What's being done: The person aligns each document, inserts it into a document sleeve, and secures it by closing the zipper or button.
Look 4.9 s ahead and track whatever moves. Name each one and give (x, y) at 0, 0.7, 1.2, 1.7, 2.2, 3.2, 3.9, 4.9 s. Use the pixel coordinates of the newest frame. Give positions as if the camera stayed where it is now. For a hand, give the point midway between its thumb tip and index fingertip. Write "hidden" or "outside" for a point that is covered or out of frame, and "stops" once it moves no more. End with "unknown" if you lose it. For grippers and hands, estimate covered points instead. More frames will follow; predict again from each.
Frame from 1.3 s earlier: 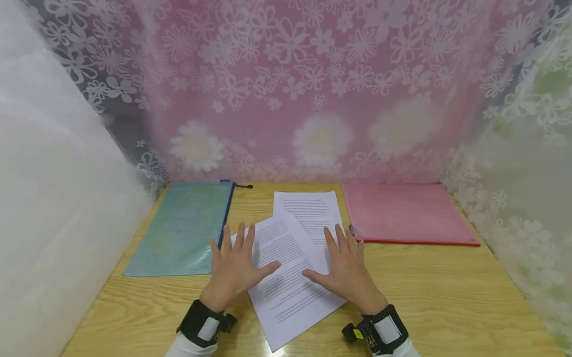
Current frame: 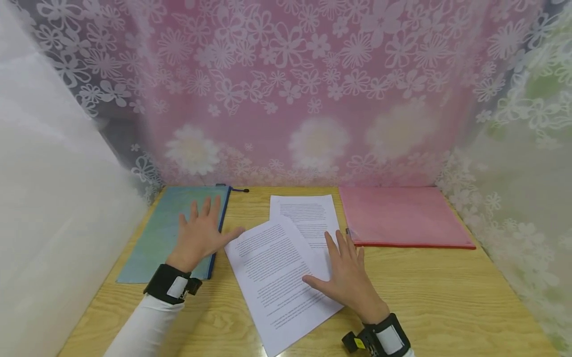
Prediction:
blue mesh zipper document sleeve: (176, 231) (176, 231) (176, 231) (176, 231) (176, 231) (177, 233) (172, 237) (179, 250)
left hand: (234, 212) (232, 194) (232, 198) (238, 191) (238, 187) (231, 188) (231, 197) (227, 192)
right hand: (318, 254) (322, 255) (327, 257) (328, 261) (331, 261) (323, 260) (332, 229) (317, 230)

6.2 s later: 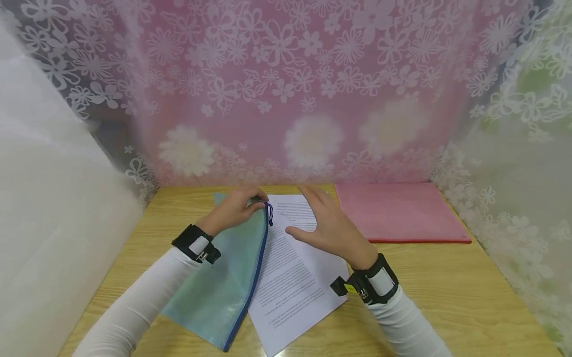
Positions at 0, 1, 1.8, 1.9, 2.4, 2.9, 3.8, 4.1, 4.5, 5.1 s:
blue mesh zipper document sleeve: (223, 269) (235, 272) (236, 271) (237, 270) (237, 270) (236, 270) (233, 272) (232, 273) (231, 273) (228, 275)
left hand: (270, 203) (284, 206) (287, 204) (287, 204) (288, 206) (286, 207) (284, 205) (281, 204) stops
right hand: (295, 206) (281, 208) (287, 207) (287, 207) (288, 209) (287, 209) (288, 216) (286, 220) (286, 224) (282, 226)

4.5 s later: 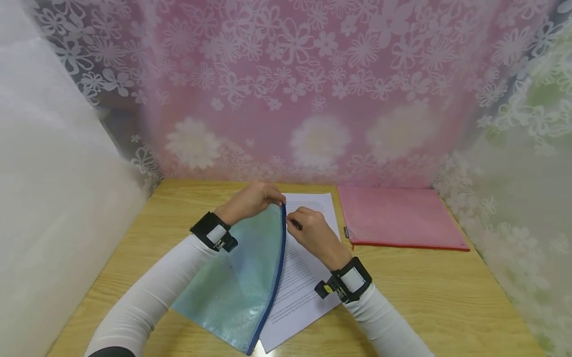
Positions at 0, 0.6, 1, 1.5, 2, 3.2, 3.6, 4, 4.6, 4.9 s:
right hand: (291, 222) (287, 223) (284, 230) (281, 234) (282, 236) (285, 241) (284, 241) (282, 243) stops

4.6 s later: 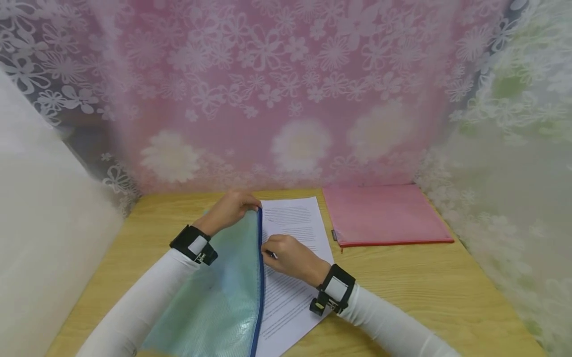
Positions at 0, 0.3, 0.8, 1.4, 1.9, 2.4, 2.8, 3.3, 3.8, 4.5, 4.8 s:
right hand: (266, 253) (265, 254) (265, 255) (265, 256) (267, 258) (266, 260) (265, 263) (263, 266) (264, 270) (264, 279) (262, 285)

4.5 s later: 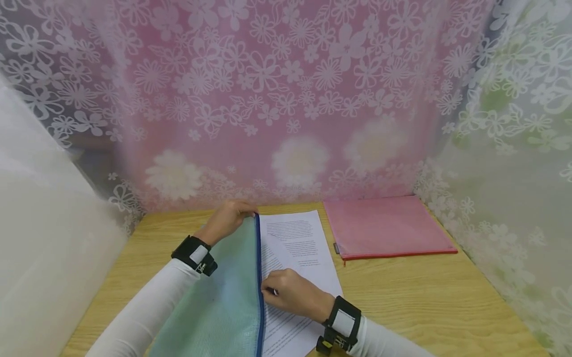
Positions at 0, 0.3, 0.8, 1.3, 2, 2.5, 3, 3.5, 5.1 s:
left hand: (261, 212) (261, 211) (262, 211) (262, 211) (260, 209) (258, 206) (257, 206) (254, 204) (251, 207)
right hand: (265, 292) (264, 297) (265, 301) (263, 309) (260, 316) (258, 322) (259, 331) (257, 342) outside

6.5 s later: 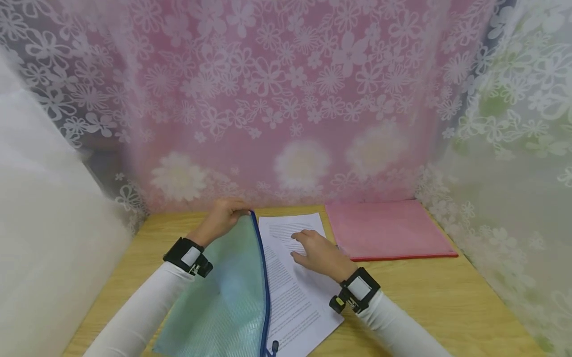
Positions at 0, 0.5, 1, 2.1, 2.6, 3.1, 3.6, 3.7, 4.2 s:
left hand: (257, 211) (256, 209) (255, 208) (254, 210) (256, 210) (257, 212) (257, 234) (259, 243) (267, 272)
right hand: (295, 245) (289, 246) (277, 270) (273, 275) (270, 273) stops

